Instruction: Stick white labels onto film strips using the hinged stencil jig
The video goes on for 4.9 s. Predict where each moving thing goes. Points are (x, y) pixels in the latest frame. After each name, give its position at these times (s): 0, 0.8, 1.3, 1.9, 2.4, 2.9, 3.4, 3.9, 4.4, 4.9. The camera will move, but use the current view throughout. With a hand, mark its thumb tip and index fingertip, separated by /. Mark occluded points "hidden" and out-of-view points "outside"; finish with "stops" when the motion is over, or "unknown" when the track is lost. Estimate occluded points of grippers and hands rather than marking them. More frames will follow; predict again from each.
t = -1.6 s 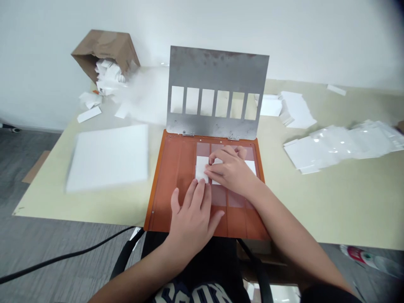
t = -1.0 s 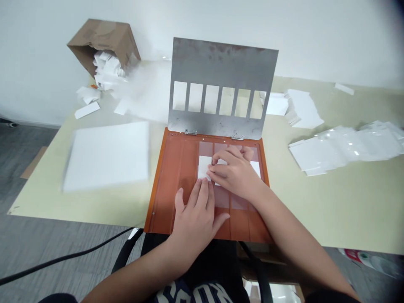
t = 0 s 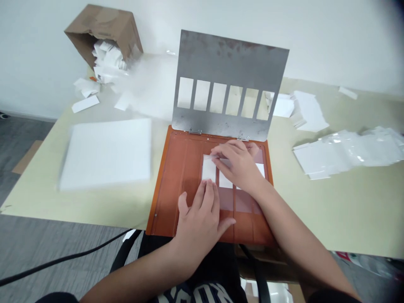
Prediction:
clear film strip with white label: (209, 170) (209, 170) (210, 170) (209, 170) (209, 169) (208, 170) (256, 154) (307, 158) (310, 160) (310, 160)
left hand: (232, 214)/(216, 186) (233, 215)/(215, 188) (231, 212)/(216, 190) (231, 211)/(216, 190) (232, 215)/(214, 188) (229, 214)/(214, 184) (236, 228)/(225, 198) (224, 218)/(220, 205) (228, 223)/(226, 216) (229, 222)/(226, 215)
right hand: (216, 157)/(213, 156) (217, 168)/(211, 172) (217, 167)/(211, 172) (219, 169)/(211, 172) (221, 173)/(205, 175) (220, 163)/(213, 160) (265, 146)/(254, 140) (306, 143)/(304, 147) (254, 157)/(246, 153) (229, 173)/(226, 168)

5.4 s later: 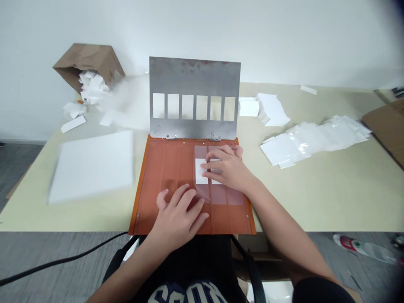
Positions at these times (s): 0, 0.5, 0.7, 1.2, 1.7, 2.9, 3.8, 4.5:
left hand: (203, 211)/(202, 204) (204, 199)/(200, 182) (206, 199)/(201, 182) (217, 208)/(208, 186) (219, 209)/(208, 186) stops
right hand: (204, 171)/(203, 170) (204, 170)/(203, 172) (203, 171)/(203, 171) (204, 168)/(205, 171) (204, 168)/(203, 161) (205, 168)/(203, 161) (205, 167)/(200, 153) (206, 168)/(201, 173)

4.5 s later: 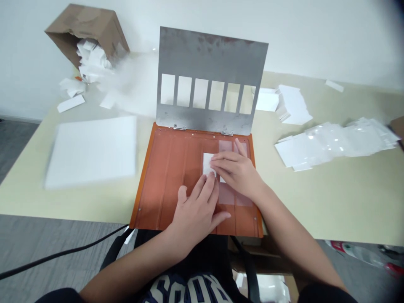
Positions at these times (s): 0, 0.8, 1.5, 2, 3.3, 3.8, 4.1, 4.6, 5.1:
clear film strip with white label: (210, 165) (209, 165) (209, 165) (209, 164) (212, 167) (220, 172) (287, 151) (296, 156) (296, 156)
left hand: (228, 210)/(217, 181) (231, 212)/(217, 182) (230, 212)/(217, 182) (230, 210)/(216, 181) (224, 210)/(213, 182) (226, 216)/(218, 187) (230, 219)/(225, 194) (235, 224)/(227, 204) (234, 225)/(229, 207)
right hand: (216, 164)/(210, 169) (217, 166)/(209, 170) (217, 166)/(209, 168) (218, 169)/(206, 170) (212, 161)/(212, 158) (221, 161)/(217, 157) (287, 140)/(275, 136) (247, 154)/(243, 152) (229, 168)/(229, 165)

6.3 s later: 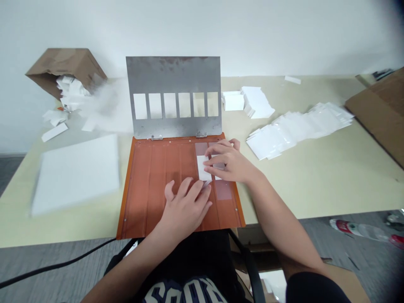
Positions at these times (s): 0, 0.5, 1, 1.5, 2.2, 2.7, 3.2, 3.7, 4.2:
left hand: (206, 198)/(208, 187) (202, 189)/(210, 180) (204, 190)/(207, 178) (206, 193)/(207, 179) (210, 197)/(208, 178) (223, 207)/(212, 181) stops
right hand: (204, 167)/(208, 171) (207, 165)/(209, 172) (210, 175)/(206, 169) (211, 170)/(207, 170) (206, 165)/(208, 168) (207, 163)/(210, 168) (208, 163)/(210, 167) (209, 162)/(210, 167) (208, 162)/(201, 153)

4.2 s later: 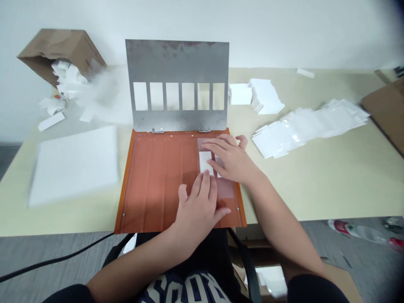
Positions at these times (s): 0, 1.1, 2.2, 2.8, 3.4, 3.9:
right hand: (211, 158)/(204, 149) (212, 161)/(208, 169) (212, 162)/(207, 168) (213, 162)/(206, 168) (214, 162)/(207, 169) (216, 167)/(200, 173)

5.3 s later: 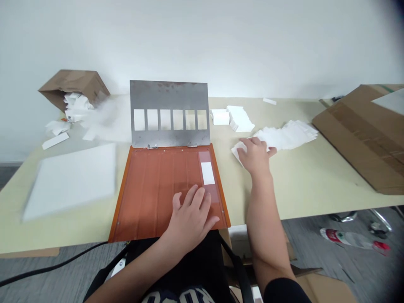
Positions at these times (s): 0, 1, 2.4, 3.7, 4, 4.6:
left hand: (215, 214)/(209, 196) (216, 210)/(213, 192) (201, 177)/(208, 161) (227, 201)/(216, 182) (228, 200)/(215, 182) (221, 198)/(218, 196)
right hand: (240, 147)/(237, 141) (208, 170)/(210, 171) (210, 174)/(212, 174) (209, 169)/(211, 174) stops

